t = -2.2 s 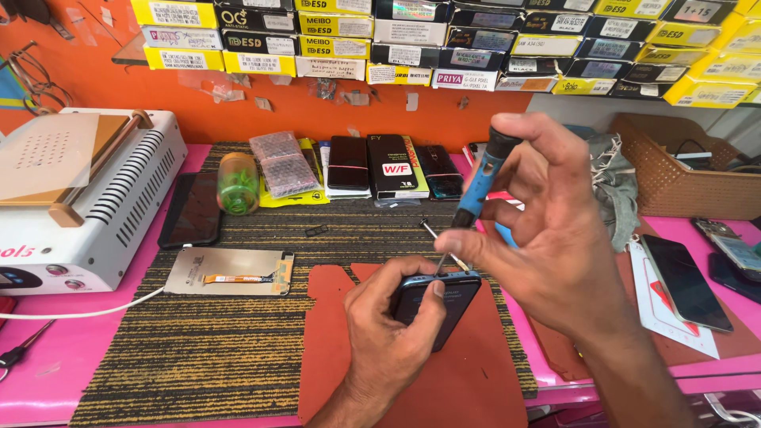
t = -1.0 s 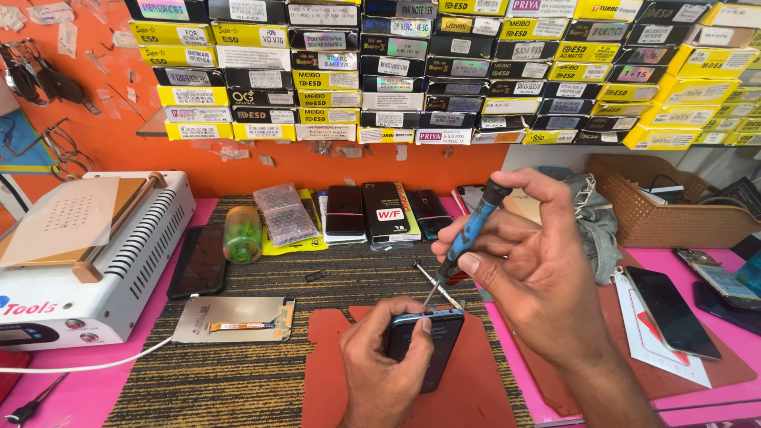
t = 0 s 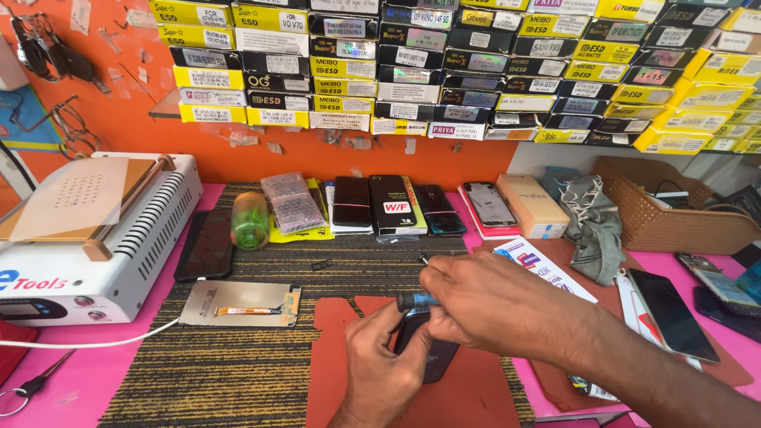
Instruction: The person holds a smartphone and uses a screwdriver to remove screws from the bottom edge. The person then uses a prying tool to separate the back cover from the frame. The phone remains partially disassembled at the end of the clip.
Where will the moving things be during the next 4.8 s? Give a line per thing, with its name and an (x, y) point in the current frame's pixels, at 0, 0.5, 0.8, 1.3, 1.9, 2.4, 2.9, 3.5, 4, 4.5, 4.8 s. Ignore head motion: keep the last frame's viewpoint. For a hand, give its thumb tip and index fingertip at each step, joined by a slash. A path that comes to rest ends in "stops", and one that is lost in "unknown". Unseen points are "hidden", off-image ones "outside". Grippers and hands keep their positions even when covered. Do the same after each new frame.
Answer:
blue and black screwdriver: (423, 300) (461, 286) (479, 298) (483, 310) (483, 309) (483, 310) (482, 306) (530, 237) (496, 244) stops
left hand: (431, 325)/(427, 309) (436, 329)/(428, 312) (430, 326)/(426, 305) (429, 339)/(410, 317) (425, 327)/(413, 312) (412, 320)/(420, 313) (406, 310)/(420, 301) (437, 319)/(426, 297) (434, 322)/(427, 299) (432, 336)/(423, 302) (431, 333)/(421, 303)
right hand: (436, 323)/(441, 295) (438, 300)/(455, 295) (447, 328)/(450, 307) (446, 336)/(453, 309) (445, 336)/(451, 311) (446, 338)/(449, 313) (441, 329)/(452, 303) (516, 246)/(575, 172) (479, 261)/(535, 205) stops

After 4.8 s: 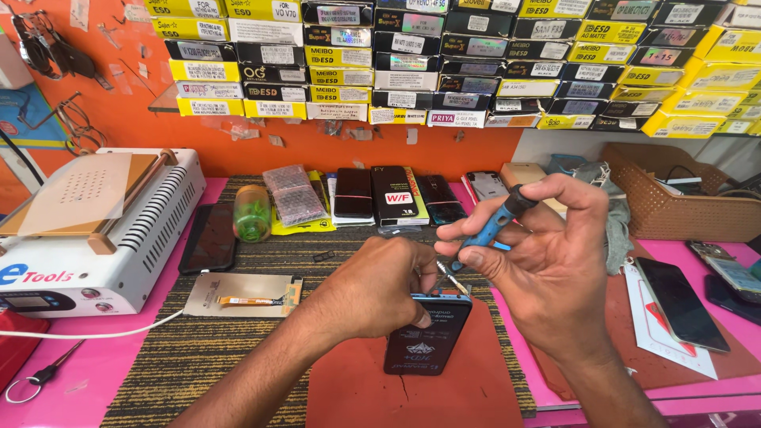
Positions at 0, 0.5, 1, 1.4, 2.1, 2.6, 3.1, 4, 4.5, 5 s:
blue and black screwdriver: (485, 235) (464, 233) (460, 228) (455, 230) (447, 232) (442, 226) (436, 223) (435, 221) (435, 216) (441, 213)
right hand: (469, 251)/(524, 192) (458, 256)/(502, 180) (455, 252)/(490, 174) (449, 254)/(482, 175) (439, 258)/(469, 175) (435, 247)/(463, 164) (429, 241)/(454, 158) (432, 234)/(452, 159) (425, 227)/(450, 153) (435, 231)/(461, 158)

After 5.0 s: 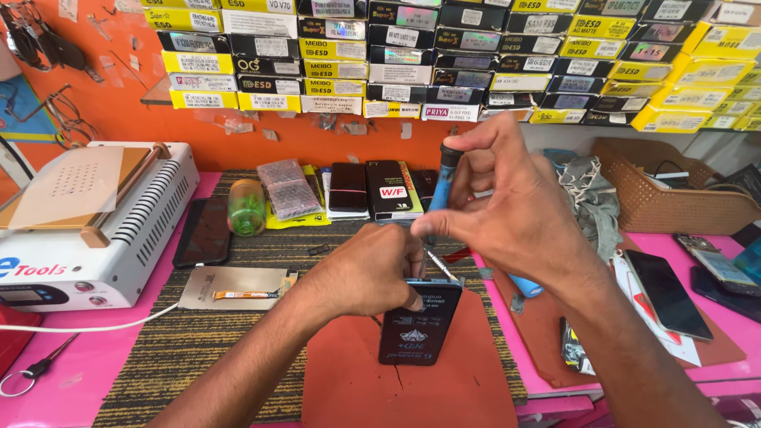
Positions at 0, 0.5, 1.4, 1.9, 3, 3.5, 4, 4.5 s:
light blue smartphone: (421, 322) (422, 322) (425, 326) (428, 326) (435, 343) (424, 369) (412, 398) (416, 352)
blue and black screwdriver: (438, 204) (438, 208) (451, 214) (446, 222) (521, 215) (368, 298) (331, 297) (474, 260)
left hand: (414, 309)/(404, 282) (417, 309)/(405, 284) (422, 311)/(416, 293) (424, 315)/(420, 296) (426, 360)/(415, 342) (418, 426)/(421, 411) (396, 397)/(393, 379) (416, 365)/(399, 345)
right hand: (431, 222)/(457, 149) (429, 217)/(456, 144) (450, 229)/(482, 154) (436, 252)/(473, 164) (525, 219)/(517, 178) (351, 308)/(356, 296) (333, 307)/(336, 295) (452, 285)/(457, 282)

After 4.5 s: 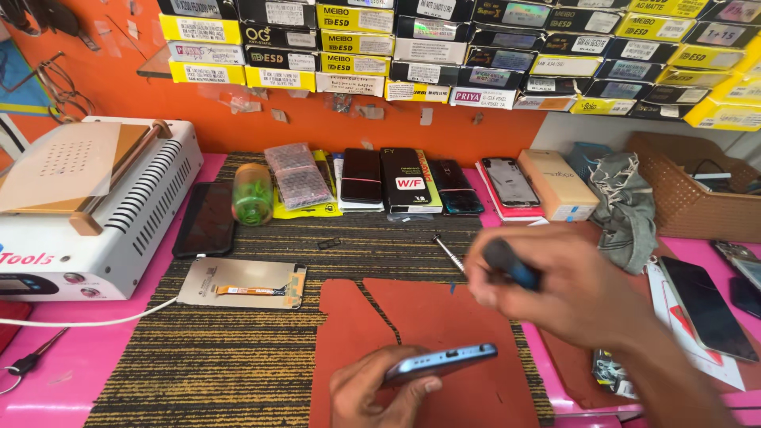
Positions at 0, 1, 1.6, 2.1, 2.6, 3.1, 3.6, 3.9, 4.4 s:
light blue smartphone: (440, 364) (443, 356) (443, 354) (440, 352) (441, 352) (444, 350) (441, 350) (439, 343) (442, 340)
blue and black screwdriver: (518, 270) (501, 334) (507, 331) (509, 332) (511, 337) (524, 335) (542, 241) (493, 298) (592, 246)
left hand: (440, 379)/(421, 355) (440, 369)/(429, 349) (440, 371)/(432, 350) (440, 369)/(431, 347) (442, 370)/(433, 348) (441, 370)/(432, 349) (436, 366)/(433, 314) (449, 351)/(445, 310) (448, 346)/(445, 307)
right hand: (492, 298)/(497, 294) (496, 359)/(478, 329) (498, 356)/(484, 324) (499, 355)/(480, 317) (504, 363)/(486, 322) (498, 355)/(489, 323) (536, 264)/(570, 183) (485, 318)/(506, 263) (559, 271)/(683, 192)

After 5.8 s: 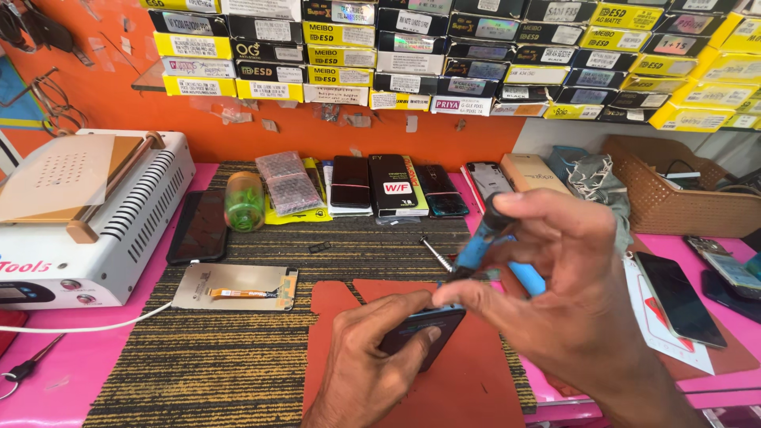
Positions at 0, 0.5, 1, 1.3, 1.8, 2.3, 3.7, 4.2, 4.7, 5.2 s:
light blue smartphone: (426, 332) (428, 333) (429, 332) (428, 332) (431, 336) (430, 337) (405, 332) (413, 348) (423, 348) (467, 338)
blue and black screwdriver: (472, 253) (468, 239) (475, 239) (478, 235) (465, 237) (475, 240) hidden (470, 293) stops
left hand: (432, 332)/(429, 298) (433, 337)/(431, 301) (435, 335)/(434, 301) (434, 336)/(433, 304) (438, 341)/(438, 314) (438, 341)/(431, 304) (395, 303)/(396, 292) (427, 315)/(391, 272) (432, 359)/(382, 275) (490, 383)/(411, 279)
right hand: (460, 286)/(511, 194) (469, 263)/(504, 180) (456, 265)/(513, 170) (462, 254)/(504, 170) (461, 261)/(489, 178) (469, 261)/(505, 176) (457, 313)/(435, 302) (434, 384)/(423, 331) (454, 397)/(443, 317) (474, 316)/(478, 285)

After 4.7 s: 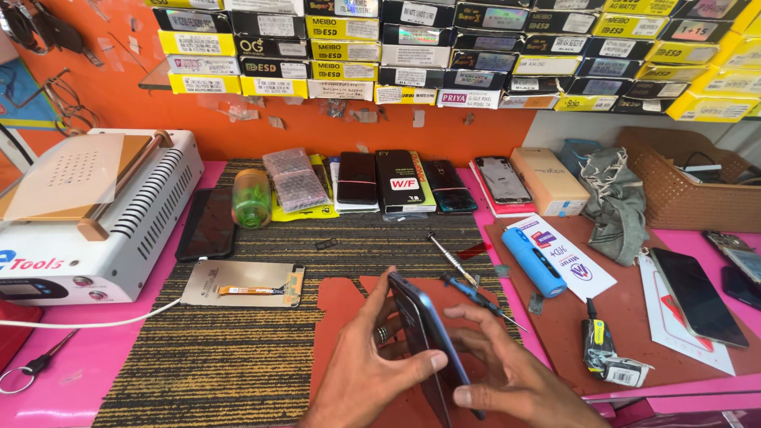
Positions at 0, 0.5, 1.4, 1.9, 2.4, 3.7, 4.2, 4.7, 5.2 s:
light blue smartphone: (430, 345) (476, 336) (493, 353) (498, 351) (482, 347) (461, 370) (462, 378) stops
left hand: (440, 357)/(389, 271) (500, 382)/(418, 275) (511, 383)/(435, 291) (515, 377)/(443, 298) (516, 370)/(432, 283) (465, 378)/(444, 351) (464, 376)/(448, 357) (460, 378)/(446, 363) (458, 374)/(444, 360)
right hand: (462, 395)/(452, 314) (483, 314)/(488, 282) (512, 333)/(506, 301) (521, 342)/(506, 304) (515, 368)/(502, 313) (482, 393)/(503, 363) (490, 398)/(503, 370) (487, 397)/(504, 367) (483, 394)/(500, 361)

